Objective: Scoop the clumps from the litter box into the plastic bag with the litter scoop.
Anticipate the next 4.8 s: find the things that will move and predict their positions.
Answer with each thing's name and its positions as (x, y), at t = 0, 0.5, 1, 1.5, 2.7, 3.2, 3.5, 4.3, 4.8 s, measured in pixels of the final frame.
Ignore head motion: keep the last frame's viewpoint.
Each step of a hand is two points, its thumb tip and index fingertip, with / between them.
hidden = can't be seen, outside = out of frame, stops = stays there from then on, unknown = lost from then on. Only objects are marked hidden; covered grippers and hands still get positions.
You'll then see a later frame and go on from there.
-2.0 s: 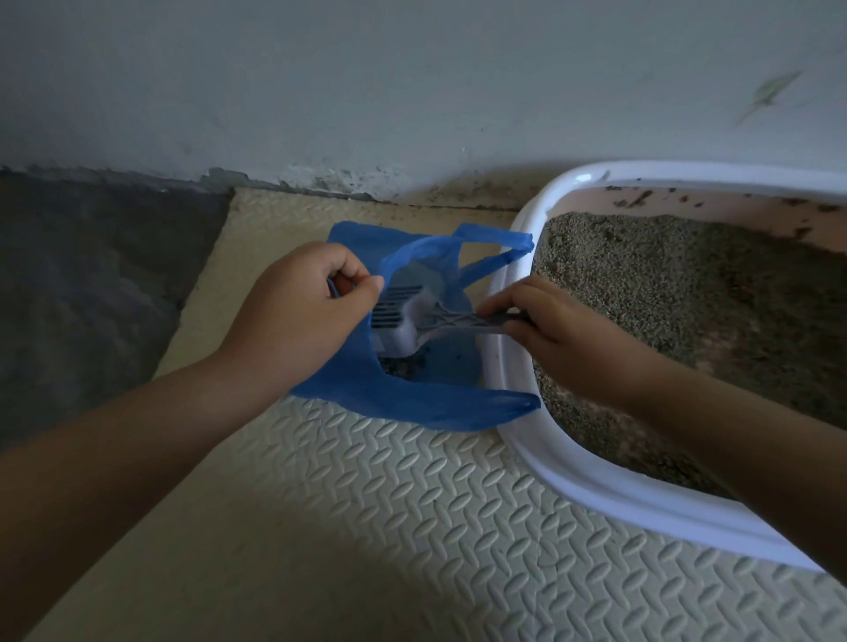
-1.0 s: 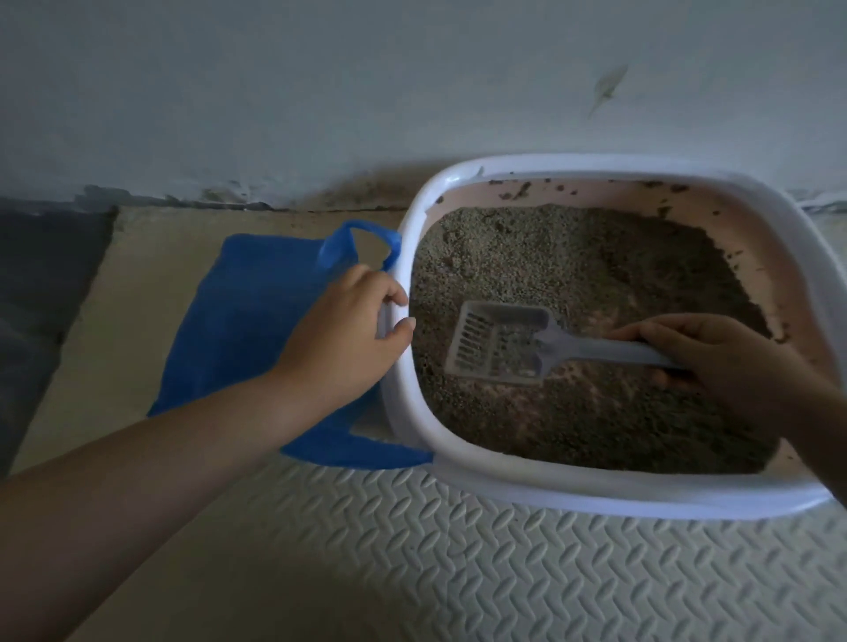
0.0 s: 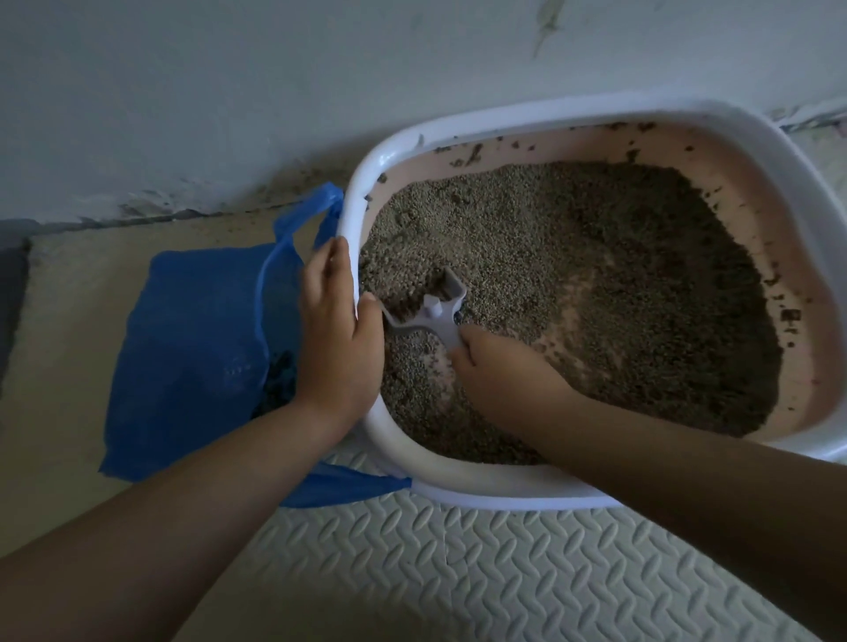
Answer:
gray slotted litter scoop: (431, 312) (447, 256) (507, 251) (509, 242) (443, 253) (461, 253) (509, 223) (532, 251) (562, 304)
left hand: (364, 285)/(341, 231) (373, 298)/(341, 228) stops
right hand: (454, 341)/(458, 355) (469, 296)/(479, 306) (546, 308)/(550, 319) (551, 301)/(546, 306) (482, 257)/(475, 260) (514, 271)/(495, 258) (561, 258)/(544, 243) (590, 289)/(569, 274) (613, 331)/(588, 332)

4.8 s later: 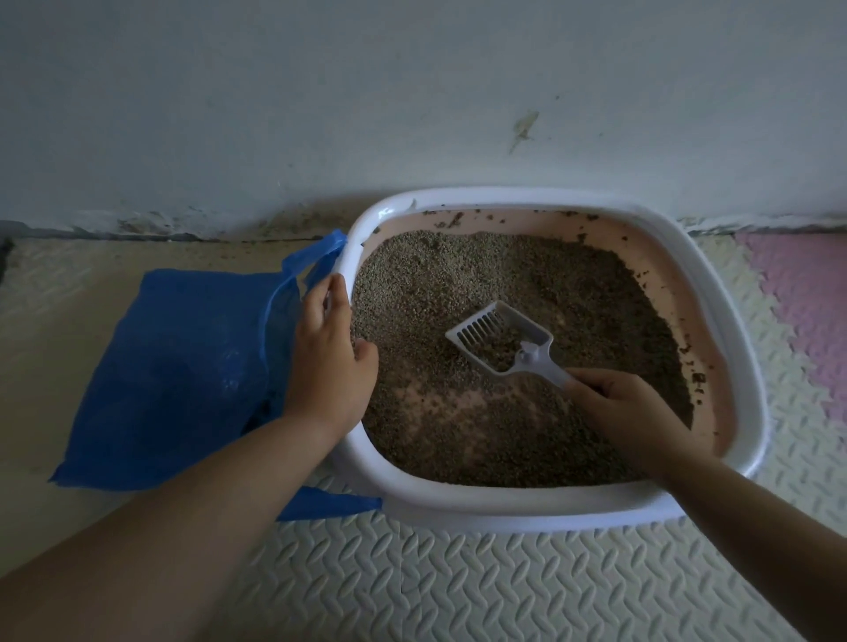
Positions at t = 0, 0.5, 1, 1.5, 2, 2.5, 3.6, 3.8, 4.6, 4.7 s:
gray slotted litter scoop: (521, 351) (465, 300) (449, 293) (478, 287) (513, 283) (502, 293) (480, 313) (480, 316) (424, 293) (433, 292)
right hand: (561, 376)/(541, 376) (491, 319)/(496, 345) (462, 316)/(462, 342) (492, 317)/(496, 352) (542, 320)/(520, 315) (537, 332)/(518, 325) (525, 346)/(507, 345) (523, 349)/(507, 348) (451, 315)/(458, 338) (462, 312)/(463, 328)

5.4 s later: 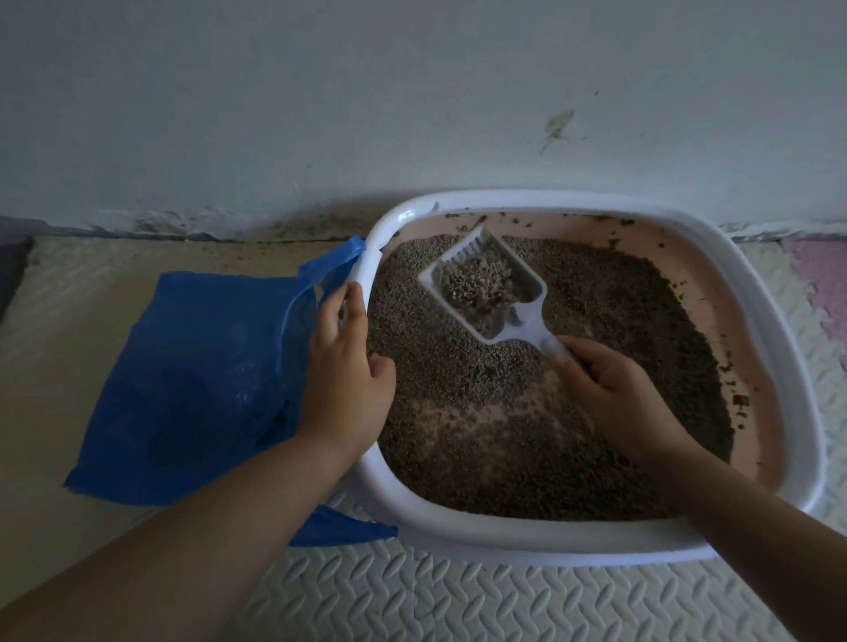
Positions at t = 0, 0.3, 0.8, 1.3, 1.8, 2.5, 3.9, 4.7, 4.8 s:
gray slotted litter scoop: (508, 310) (508, 304) (506, 322) (539, 351) (489, 290) (517, 300) (532, 316) (527, 349) (523, 355)
right hand: (552, 349)/(533, 350) (549, 344)/(530, 348) (542, 368)/(526, 374) (558, 392)/(554, 356) (493, 322)/(486, 332) (525, 358)/(521, 338) (564, 387)/(567, 345) (566, 409)/(558, 382) (570, 414)/(561, 385)

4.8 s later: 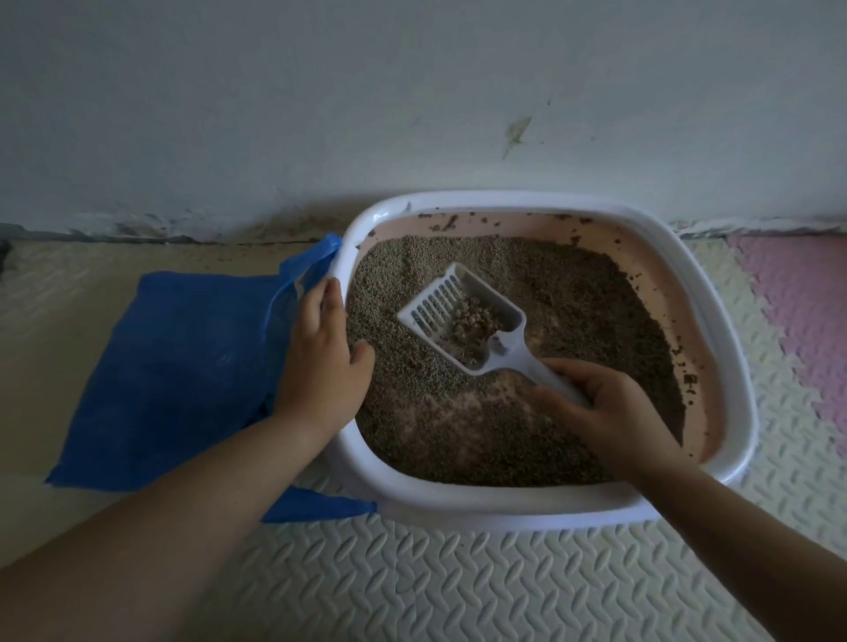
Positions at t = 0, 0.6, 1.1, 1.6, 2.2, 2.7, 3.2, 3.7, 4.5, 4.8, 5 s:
gray slotted litter scoop: (490, 339) (406, 374) (358, 371) (350, 370) (333, 371) (200, 366) (198, 358) (237, 359) (512, 387) (523, 413) (515, 405)
left hand: (363, 332)/(336, 271) (317, 391)/(269, 336) (209, 368)/(184, 379) (278, 438)/(224, 397) (196, 372)/(175, 376) (146, 365)/(121, 371) (128, 369)/(95, 378) (158, 362)/(121, 379) (349, 399)/(344, 370) (369, 411)/(372, 380) (362, 402)/(350, 334)
right hand: (532, 391)/(524, 365) (461, 421)/(448, 396) (420, 413)/(397, 387) (408, 412)/(389, 379) (397, 410)/(366, 374) (240, 342)/(221, 339) (266, 357)/(215, 331) (327, 350)/(290, 367) (584, 405)/(551, 408) (599, 415)/(566, 417) (583, 418)/(566, 443)

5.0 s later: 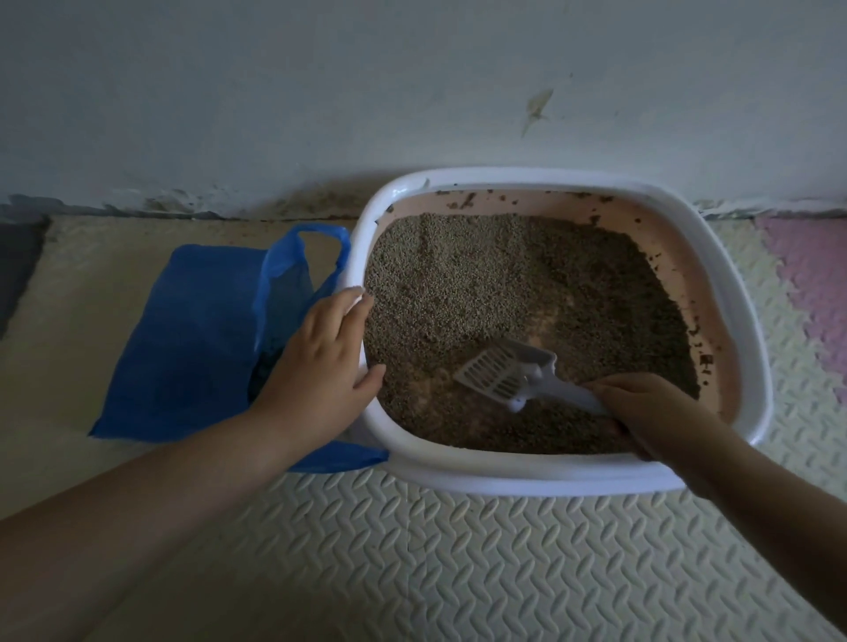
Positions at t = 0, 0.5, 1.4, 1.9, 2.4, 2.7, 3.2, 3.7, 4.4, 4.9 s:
gray slotted litter scoop: (527, 379) (438, 270) (513, 280) (529, 294) (493, 296) (457, 291) (449, 263) (533, 290) (524, 300) (471, 298)
left hand: (379, 371)/(368, 305) (387, 309)/(353, 256) (379, 320)/(401, 259) (387, 316)/(396, 256) (412, 328)/(406, 338) (386, 320)/(386, 268) (393, 311)/(371, 252) (395, 311)/(371, 255) (401, 314)/(393, 280) (483, 321)/(451, 355)
right hand: (595, 392)/(577, 415) (467, 302)/(454, 314) (544, 319)/(539, 353) (560, 334)/(561, 371) (524, 333)/(530, 367) (482, 318)/(477, 334) (473, 294)/(476, 321) (564, 341)/(563, 376) (546, 364)/(540, 389) (478, 359)/(476, 381)

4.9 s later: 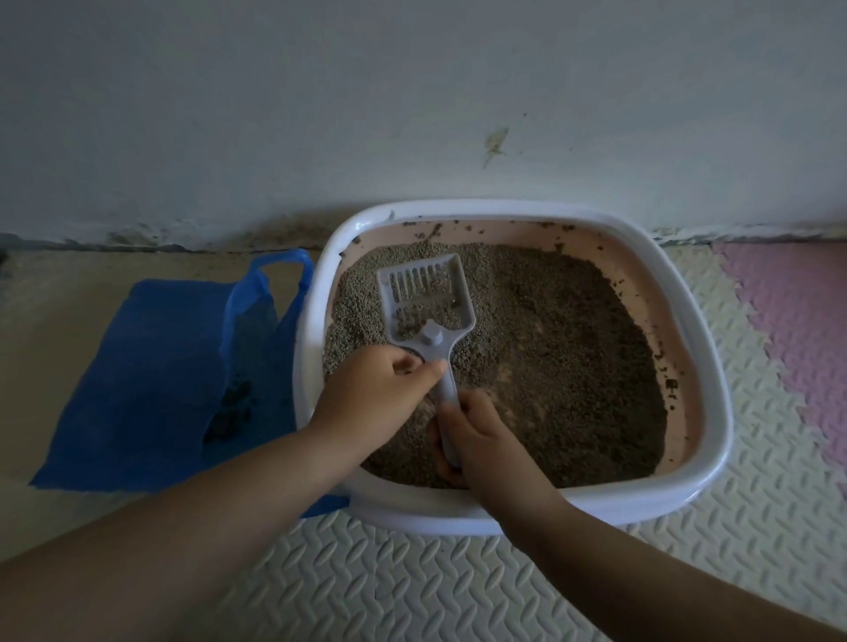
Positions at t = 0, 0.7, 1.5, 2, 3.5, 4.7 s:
gray slotted litter scoop: (431, 331) (420, 321) (439, 371) (413, 404) (562, 434) (545, 361)
left hand: (443, 354)/(413, 388) (441, 347)/(401, 381) (405, 377)/(401, 369) (390, 388)/(386, 377) (538, 431)/(519, 430) (513, 370)/(508, 357)
right hand: (438, 394)/(437, 416) (409, 395)/(413, 409) (596, 443)/(599, 457) (591, 443)/(595, 461) (640, 449)/(637, 467) (676, 444)/(662, 452)

